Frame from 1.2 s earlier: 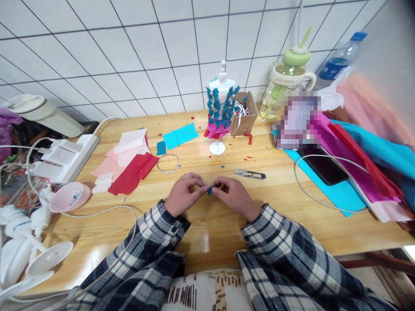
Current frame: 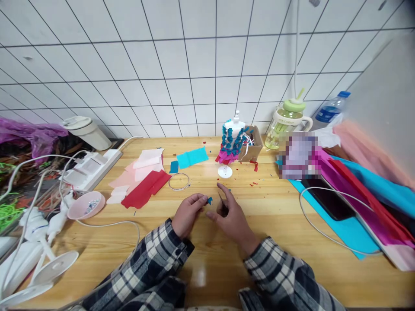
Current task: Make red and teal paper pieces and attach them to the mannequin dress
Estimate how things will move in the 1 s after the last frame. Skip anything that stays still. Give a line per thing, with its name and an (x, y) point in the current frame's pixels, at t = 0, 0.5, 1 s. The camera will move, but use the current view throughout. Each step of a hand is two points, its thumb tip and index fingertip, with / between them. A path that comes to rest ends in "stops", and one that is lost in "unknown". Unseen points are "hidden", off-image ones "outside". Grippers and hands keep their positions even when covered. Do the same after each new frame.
small teal paper piece: (209, 200) (216, 207) (213, 203)
left hand: (208, 197)/(207, 203) (214, 203)/(214, 202) (213, 203)/(213, 205)
right hand: (207, 214)/(215, 190) (220, 207)/(220, 208) (229, 203)/(223, 208)

